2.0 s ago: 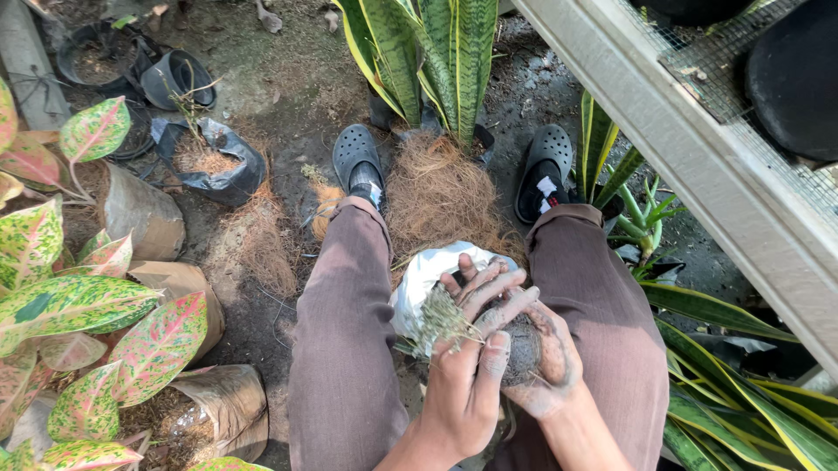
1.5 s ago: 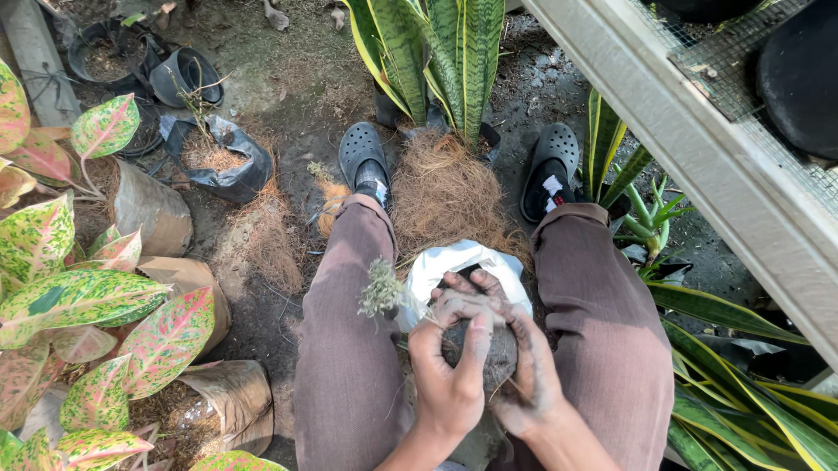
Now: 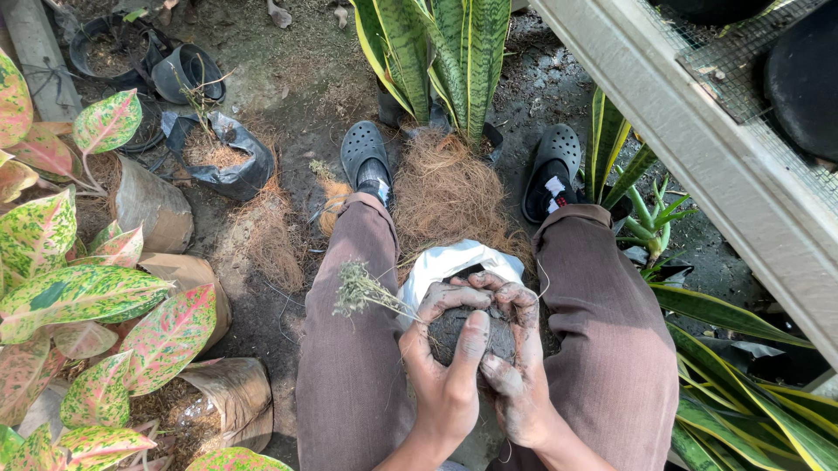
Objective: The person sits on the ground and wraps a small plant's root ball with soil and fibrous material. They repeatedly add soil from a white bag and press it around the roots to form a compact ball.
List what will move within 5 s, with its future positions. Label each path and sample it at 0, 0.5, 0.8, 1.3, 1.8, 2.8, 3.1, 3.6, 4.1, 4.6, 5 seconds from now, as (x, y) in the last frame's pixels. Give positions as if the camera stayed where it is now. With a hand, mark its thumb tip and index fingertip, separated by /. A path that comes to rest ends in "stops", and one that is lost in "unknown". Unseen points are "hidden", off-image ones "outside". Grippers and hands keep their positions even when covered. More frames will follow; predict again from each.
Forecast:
small plant with soil root ball: (469, 340) (472, 345) (472, 345) (472, 343) (470, 345) (485, 350) (453, 335) (465, 305) (447, 320) (466, 333) (477, 327)
left hand: (479, 320)/(483, 312) (472, 319)/(485, 312) (468, 320)/(482, 315) (457, 311)/(476, 312) (446, 298)/(468, 301) (530, 358)/(512, 322) (409, 274)/(446, 308) (423, 276)/(461, 252) (420, 282)/(442, 278) (470, 306)/(474, 300) (501, 316)/(491, 288)
right hand: (488, 352)/(490, 287) (479, 359)/(488, 287) (482, 360)/(487, 285) (501, 370)/(491, 292) (502, 353)/(482, 290) (518, 307)/(474, 301) (535, 346)/(510, 284) (469, 338)/(479, 273) (476, 338)/(468, 282) (494, 334)/(483, 289) (502, 320)/(489, 284)

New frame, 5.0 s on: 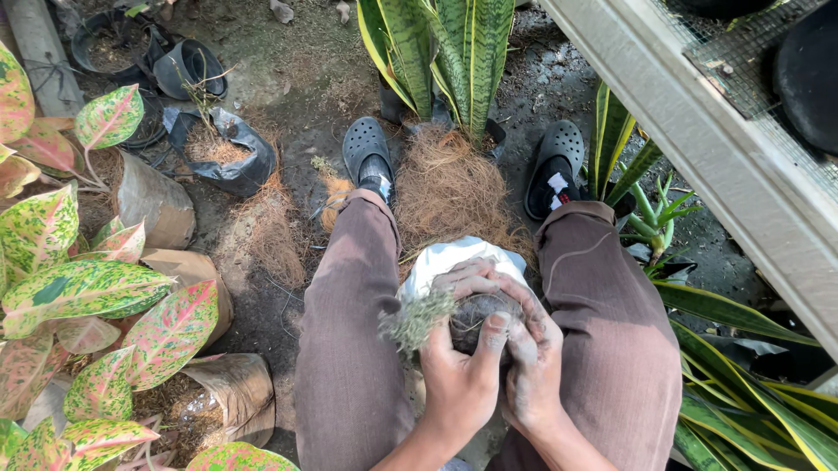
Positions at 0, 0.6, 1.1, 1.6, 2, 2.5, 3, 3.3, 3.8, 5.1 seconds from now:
small plant with soil root ball: (482, 324) (477, 322) (489, 324) (488, 351) (499, 343) (481, 353) (473, 351) stops
left hand: (507, 313)/(497, 285) (437, 286)/(483, 279) (460, 290)/(504, 281) (441, 307)/(490, 342) (495, 325)/(514, 312) (463, 309)/(494, 325) (447, 294)/(483, 321) (447, 298)/(480, 322) (454, 297)/(492, 310) (445, 287)/(482, 307)
right hand: (507, 317)/(494, 282) (508, 325)/(497, 270) (536, 301)/(502, 272) (532, 310)/(510, 282) (521, 276)/(465, 271) (500, 294)/(465, 294) (503, 345)/(463, 286) (494, 340)/(462, 286) (486, 345)/(465, 284) (478, 389)/(470, 280)

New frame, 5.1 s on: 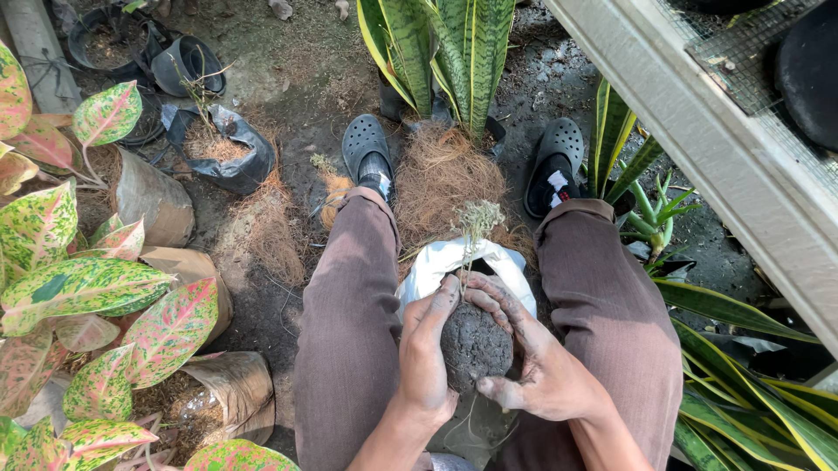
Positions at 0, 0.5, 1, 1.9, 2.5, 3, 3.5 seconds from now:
small plant with soil root ball: (474, 345) (436, 333) (435, 334) (435, 336) (422, 329) stops
left hand: (447, 285)/(484, 305) (397, 278)/(438, 294) (398, 278)/(438, 297) (398, 284)/(439, 298) (384, 277)/(423, 290) stops
right hand: (481, 386)/(472, 278) (479, 294)/(479, 277) (473, 311)/(493, 287) (483, 325)/(482, 321) (478, 287)/(481, 293) (465, 280)/(475, 267) (463, 307)/(463, 281)

